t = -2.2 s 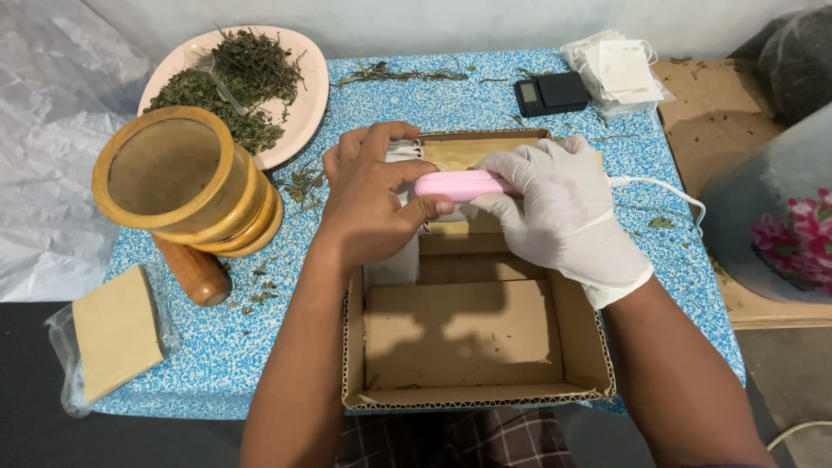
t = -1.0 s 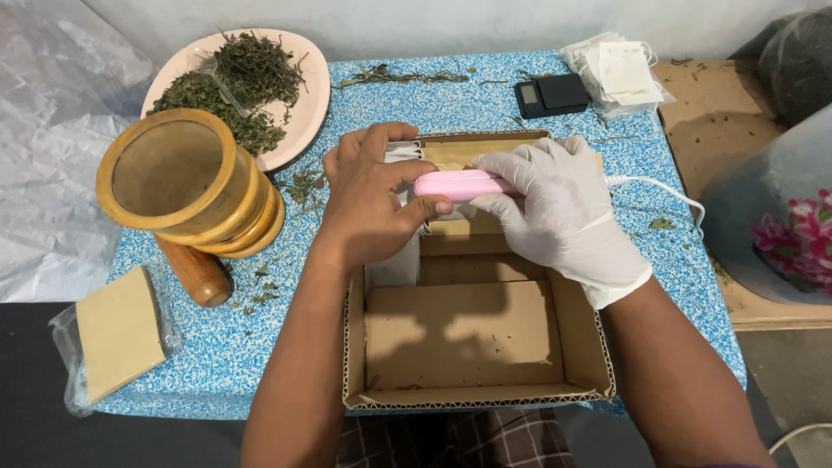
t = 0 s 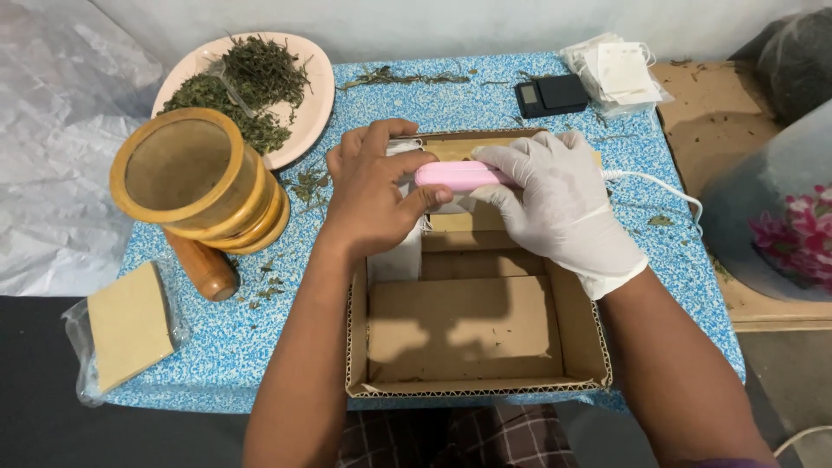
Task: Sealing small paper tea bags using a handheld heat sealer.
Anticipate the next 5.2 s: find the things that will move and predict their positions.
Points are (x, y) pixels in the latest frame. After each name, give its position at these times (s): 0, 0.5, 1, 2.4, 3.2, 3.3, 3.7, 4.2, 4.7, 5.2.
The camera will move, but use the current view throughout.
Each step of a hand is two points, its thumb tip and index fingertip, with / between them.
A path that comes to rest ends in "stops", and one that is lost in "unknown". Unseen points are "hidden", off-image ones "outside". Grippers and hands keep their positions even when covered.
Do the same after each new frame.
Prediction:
pink heat sealer: (498, 175) (497, 173) (492, 153) (493, 163) (495, 164) (495, 162) (493, 164) stops
white paper tea bag: (454, 204) (454, 203) (449, 185) (451, 192) (453, 193) (453, 192) (453, 194) stops
open cardboard box: (473, 265) (472, 264) (469, 246) stops
left hand: (453, 192)/(441, 174) (455, 193)/(440, 171) (452, 169)/(440, 151) (452, 180)/(439, 160) (453, 182)/(441, 166) (453, 180)/(441, 165) (452, 181)/(441, 166) (454, 182)/(442, 168) (452, 182)/(441, 164) (453, 191)/(443, 178)
right hand: (476, 192)/(479, 155) (479, 189)/(478, 154) (471, 167)/(471, 135) (479, 177)/(475, 142) (480, 176)/(477, 143) (480, 178)/(477, 143) (478, 177)/(477, 145) (480, 179)/(476, 145) (478, 179)/(477, 146) (468, 180)/(475, 155)

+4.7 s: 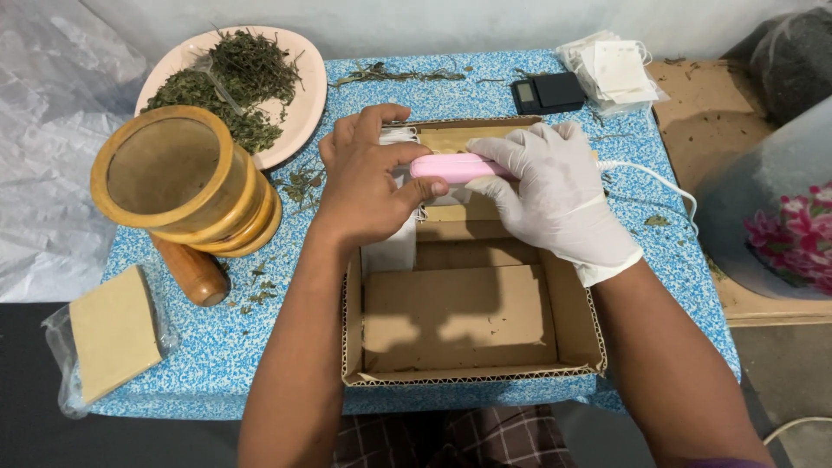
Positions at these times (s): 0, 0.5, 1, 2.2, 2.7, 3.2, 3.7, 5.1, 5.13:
pink heat sealer: (493, 166) (493, 171) (496, 179) (503, 163) (561, 166) (696, 246) (692, 254) (716, 241) (716, 234)
white paper tea bag: (451, 196) (452, 201) (451, 207) (468, 204) stops
tan paper envelope: hidden hidden hidden hidden hidden (582, 227) (582, 227) (666, 126) (669, 118)
left hand: (450, 184)/(438, 165) (451, 194)/(440, 180) (452, 201)/(445, 183) (457, 201)/(444, 113) (527, 175)/(533, 107) (652, 212)/(682, 181) (611, 243)/(655, 161) (642, 74)/(650, 52) (633, 67)/(641, 39)
right hand: (475, 181)/(474, 147) (466, 182)/(473, 157) (470, 195)/(474, 160) (482, 182)/(488, 132) (538, 190)/(558, 125) (647, 246)/(697, 205) (648, 251)/(699, 217) (632, 188)/(641, 205) (636, 185)/(643, 196)

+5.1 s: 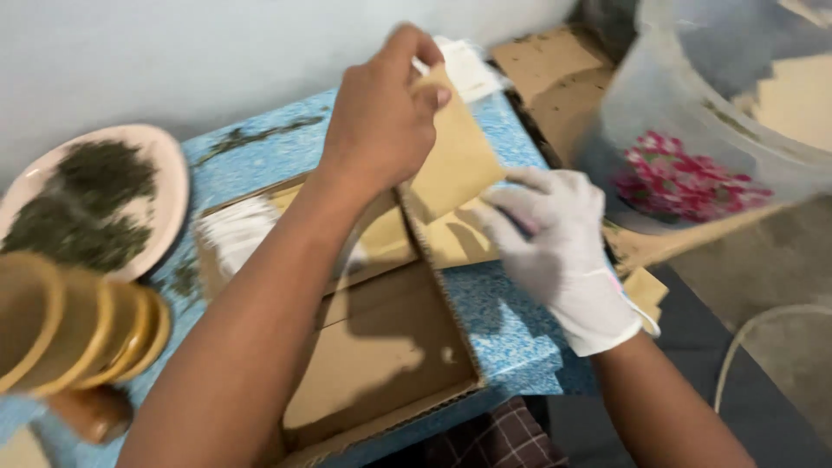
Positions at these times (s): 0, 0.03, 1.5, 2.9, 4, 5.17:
pink heat sealer: (539, 234) (534, 229) (517, 252) stops
tan paper envelope: (451, 146) (444, 141) (269, 232) (277, 244) stops
left hand: (434, 92)/(429, 73) (419, 91)/(410, 67) (333, 278)/(223, 169) (322, 265)/(307, 205) (329, 269)/(305, 210) (328, 275)/(293, 212)
right hand: (465, 199)/(481, 211) (465, 197)/(477, 204) (297, 219)/(285, 170) (300, 234)/(292, 199) (308, 236)/(295, 195) (299, 238)/(290, 163)

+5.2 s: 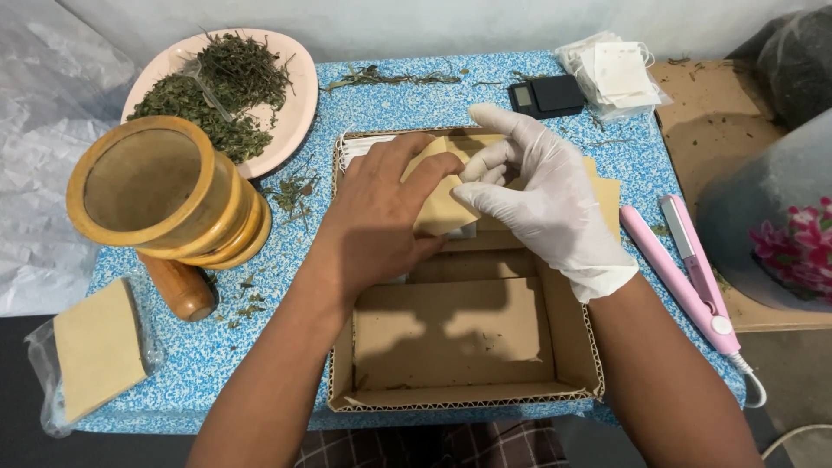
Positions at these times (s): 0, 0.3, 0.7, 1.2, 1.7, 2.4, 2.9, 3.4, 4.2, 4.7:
tan paper envelope: (439, 187) (437, 192) (437, 192) (437, 185) (443, 180) (446, 179) (443, 174) (446, 164) (446, 170) (447, 172)
left hand: (454, 236)/(453, 162) (446, 242)/(450, 146) (456, 238)/(451, 143) (455, 245)/(428, 122) (450, 242)/(431, 126) (447, 239)/(438, 129) (455, 227)/(420, 113) (445, 230)/(417, 109) (449, 232)/(420, 117) (445, 232)/(422, 124)
right hand: (460, 190)/(472, 112) (451, 202)/(462, 111) (453, 207)/(471, 93) (451, 200)/(459, 106) (455, 188)/(464, 104) (459, 208)/(455, 101) (450, 200)/(474, 92) (470, 176)/(496, 80) (462, 189)/(473, 90) (463, 189)/(506, 69)

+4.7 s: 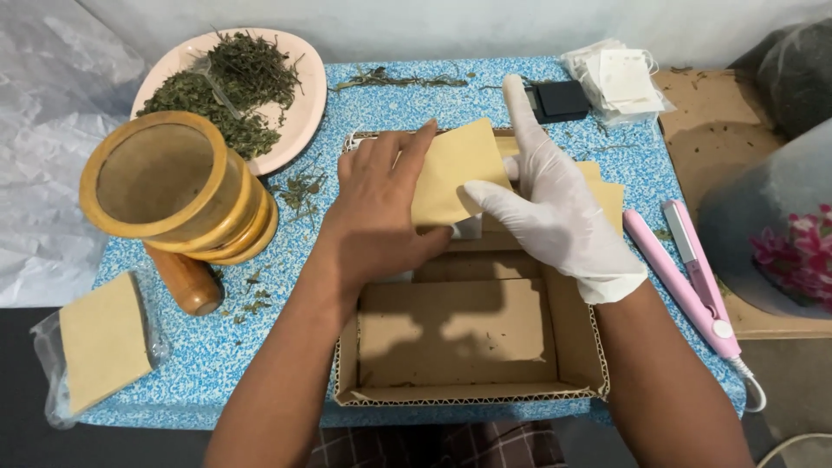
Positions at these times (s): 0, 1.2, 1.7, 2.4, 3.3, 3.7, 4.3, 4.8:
white paper tea bag: (467, 229) (467, 229) (467, 229) (467, 229) (467, 229) (467, 229) (467, 229) (476, 201)
tan paper envelope: (456, 173) (453, 185) (454, 189) (453, 189) (446, 190) (446, 191) stops
left hand: (452, 231)/(432, 125) (459, 245)/(446, 142) (455, 251)/(445, 142) (465, 250)/(445, 131) (435, 251)/(439, 133) (435, 253)/(437, 131) (452, 247)/(441, 139) (442, 254)/(448, 151)
right hand: (472, 189)/(517, 73) (474, 194)/(485, 90) (474, 197)/(483, 94) (463, 220)/(464, 100) (487, 199)/(522, 67) (483, 200)/(510, 70) (474, 204)/(499, 76) (485, 208)/(468, 105)

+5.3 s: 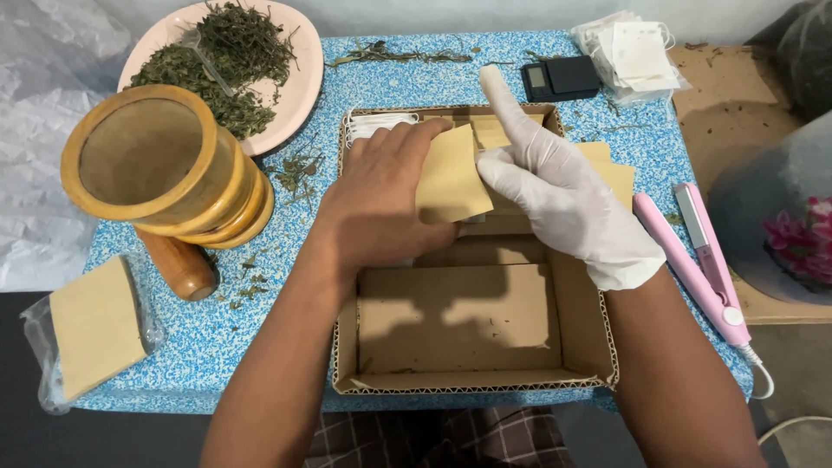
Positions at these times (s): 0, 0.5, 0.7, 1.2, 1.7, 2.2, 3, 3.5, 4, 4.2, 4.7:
white paper tea bag: (476, 195) (471, 203) hidden hidden hidden (473, 215) stops
tan paper envelope: (450, 174) (440, 178) (447, 180) (449, 181) (451, 173) (453, 166) (460, 181) (466, 158) (464, 168) (461, 171) (467, 163)
left hand: (453, 233)/(449, 127) (461, 226)/(452, 159) (466, 239)/(446, 137) (463, 242)/(458, 135) (459, 226)/(450, 128) (466, 236)/(442, 108) (457, 251)/(457, 129) (460, 230)/(444, 106) (447, 238)/(445, 115) (447, 238)/(448, 118) (456, 231)/(450, 112)
right hand: (488, 164)/(491, 69) (470, 182)/(480, 75) (470, 181)/(482, 69) (467, 186)/(475, 70) (465, 205)/(472, 81) (475, 182)/(494, 74) (457, 214)/(482, 80) (463, 188)/(506, 59) (468, 193)/(488, 70) (464, 193)/(492, 72) (471, 190)/(497, 68)

